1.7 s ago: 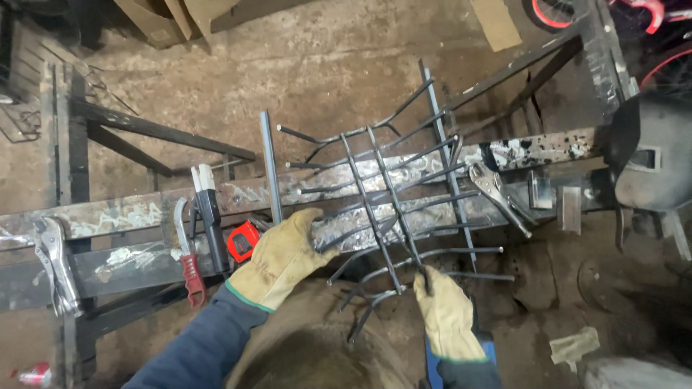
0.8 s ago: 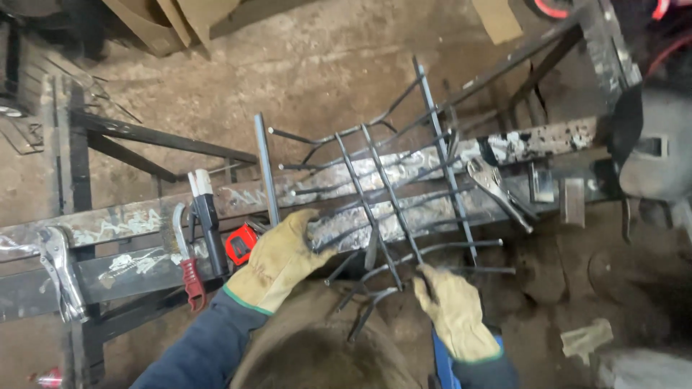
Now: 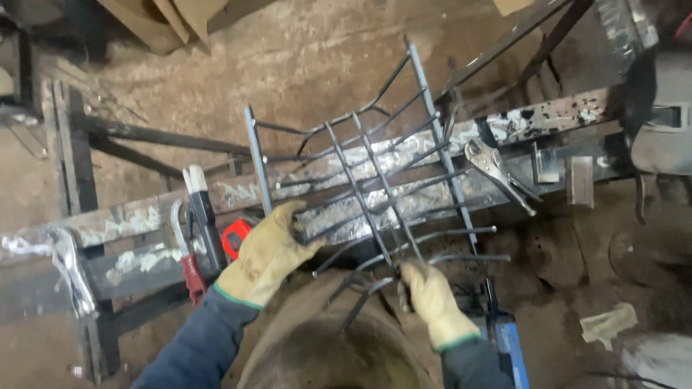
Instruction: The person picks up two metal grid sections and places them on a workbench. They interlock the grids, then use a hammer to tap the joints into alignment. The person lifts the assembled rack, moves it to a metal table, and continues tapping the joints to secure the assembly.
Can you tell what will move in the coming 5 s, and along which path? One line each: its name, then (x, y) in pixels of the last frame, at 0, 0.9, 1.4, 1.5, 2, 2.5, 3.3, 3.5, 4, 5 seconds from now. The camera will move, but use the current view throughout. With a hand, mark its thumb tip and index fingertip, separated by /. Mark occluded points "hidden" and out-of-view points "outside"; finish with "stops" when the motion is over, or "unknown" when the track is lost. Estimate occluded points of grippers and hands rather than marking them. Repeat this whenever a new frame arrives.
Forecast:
welded steel rod rack: (373, 192) (367, 204) (364, 201) (367, 202) (361, 200) (352, 198) (351, 195) (349, 187) (360, 182) (353, 193)
chipping hammer with spring handle: (396, 276) (399, 278) (401, 273) (394, 280) (401, 294) (400, 293) (394, 296) (390, 301) (405, 309) (386, 313)
left hand: (316, 248)/(308, 209) (310, 247)/(297, 205) (314, 246)/(298, 205) (314, 247)/(299, 206) (306, 240)/(294, 199) (305, 239)/(297, 198) (293, 232)/(287, 196) (291, 230)/(285, 194) (283, 197)/(296, 172) (296, 209)/(293, 180)
right hand: (412, 267)/(400, 269) (405, 304)/(404, 293) (408, 295)/(408, 288) (405, 296)/(407, 284) (408, 308)/(408, 304) (408, 309)/(411, 295) (408, 314)/(401, 310) (405, 324)/(397, 325) (399, 324)/(390, 320) (394, 323)/(391, 321)

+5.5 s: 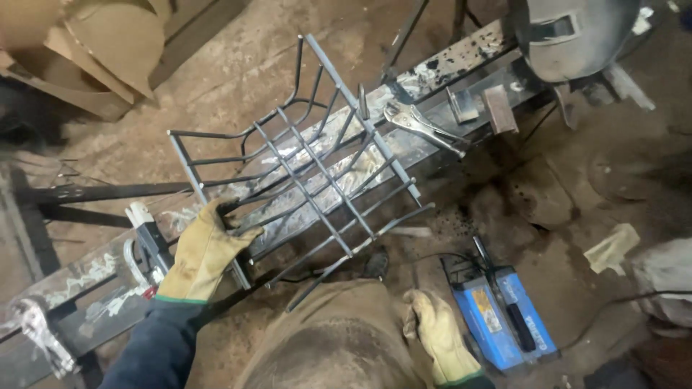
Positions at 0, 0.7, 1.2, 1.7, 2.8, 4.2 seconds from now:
welded steel rod rack: (314, 182) (319, 180) (314, 176) (312, 184) (311, 182) (332, 166)
chipping hammer with spring handle: (412, 279) (414, 264) (397, 249) (390, 245) (382, 184) (332, 131)
left hand: (239, 218)/(239, 196) (231, 199)/(241, 191) (239, 201)/(243, 190) (224, 207)/(234, 199) (234, 223)/(237, 207) (292, 215)/(274, 190)
right hand: (419, 290)/(407, 292) (409, 281)/(398, 287) (404, 266)/(394, 278) (399, 258)/(392, 272) (380, 205)/(376, 221) (334, 119)/(334, 145)

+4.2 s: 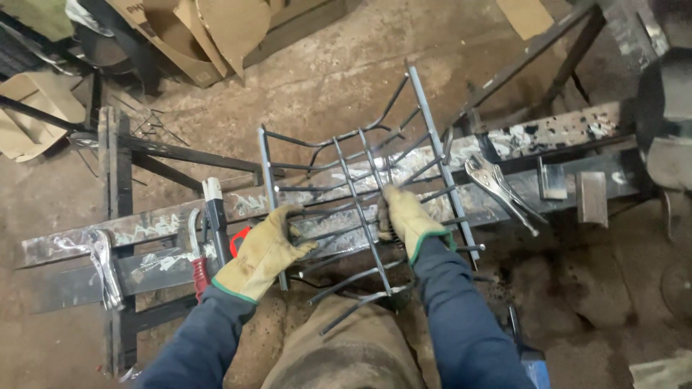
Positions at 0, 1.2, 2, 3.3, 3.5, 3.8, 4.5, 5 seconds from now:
welded steel rod rack: (368, 207) (416, 170) (416, 170) (380, 136) (382, 134) (376, 120) stops
chipping hammer with spring handle: (388, 189) (269, 199) (82, 194) stops
red-handled wire brush: (198, 257) (198, 257) (200, 202) (287, 209) (197, 180) (189, 158) (200, 171) (195, 191)
left hand: (312, 249)/(308, 215) (264, 254)/(256, 210) (212, 218)/(198, 226) (320, 223)/(315, 215) (256, 216)/(245, 201) (246, 192)/(249, 182) (247, 184)/(249, 174) (243, 206)/(244, 194)
right hand: (397, 181)/(383, 202) (275, 216)/(274, 195) (300, 232)/(305, 219) (295, 123)/(285, 77) (300, 125)/(290, 78) (295, 129)/(287, 78) (273, 126)/(273, 67) (283, 124)/(278, 67)

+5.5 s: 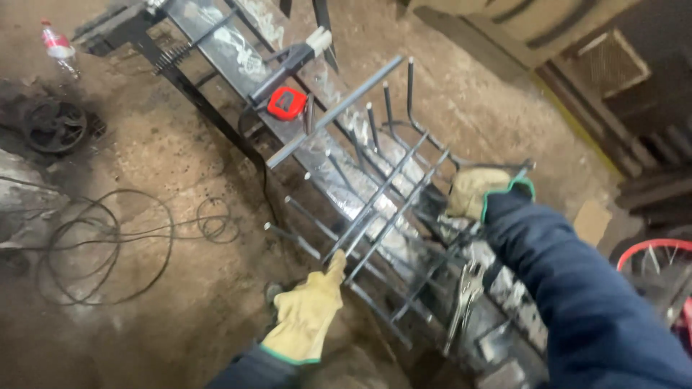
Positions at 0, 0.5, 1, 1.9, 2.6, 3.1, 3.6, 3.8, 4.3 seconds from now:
welded steel rod rack: (389, 211) (384, 204) (385, 226) (390, 207) (394, 201) (405, 203) (395, 194) (385, 188) (384, 184)
red-handled wire brush: (348, 244) (347, 233) (389, 241) (364, 241) (396, 202) (400, 222) (365, 249) (400, 209) (411, 196)
left hand: (339, 282)/(345, 248) (328, 254)/(342, 221) (371, 231)/(378, 208) (344, 272)/(342, 240) (356, 246)/(366, 208) (365, 257)/(368, 228) (333, 284)/(339, 255) (370, 228)/(362, 228) (370, 233)/(378, 202)
right hand: (476, 211)/(481, 210) (472, 206)/(478, 212) (457, 221)/(460, 229) (456, 203)/(460, 208) (475, 214)/(474, 226) (488, 213)/(478, 223) (495, 212)/(493, 220) (491, 205)/(492, 212) (486, 207)/(494, 214)

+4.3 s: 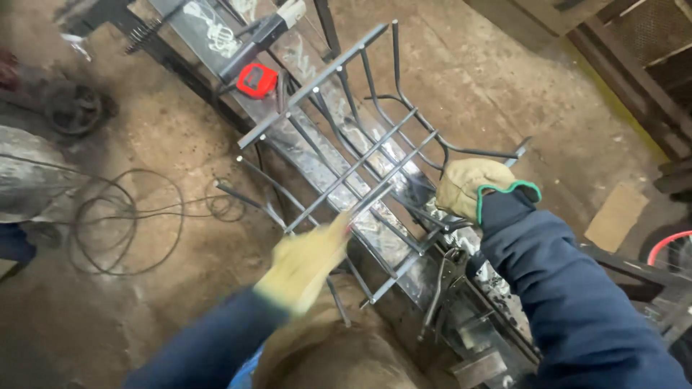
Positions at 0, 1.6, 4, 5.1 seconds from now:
welded steel rod rack: (365, 182) (425, 264) outside hidden
red-handled wire brush: (357, 212) (342, 158) outside hidden
left hand: (346, 238)/(355, 203) (294, 151)/(273, 119) outside unknown
right hand: (474, 205)/(485, 211) (446, 377)/(450, 370) outside unknown

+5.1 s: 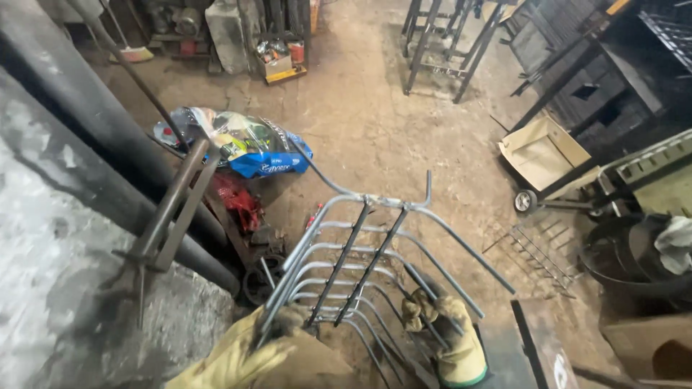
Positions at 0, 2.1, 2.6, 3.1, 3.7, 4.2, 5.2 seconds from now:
welded steel rod rack: (357, 265) outside outside outside outside outside outside

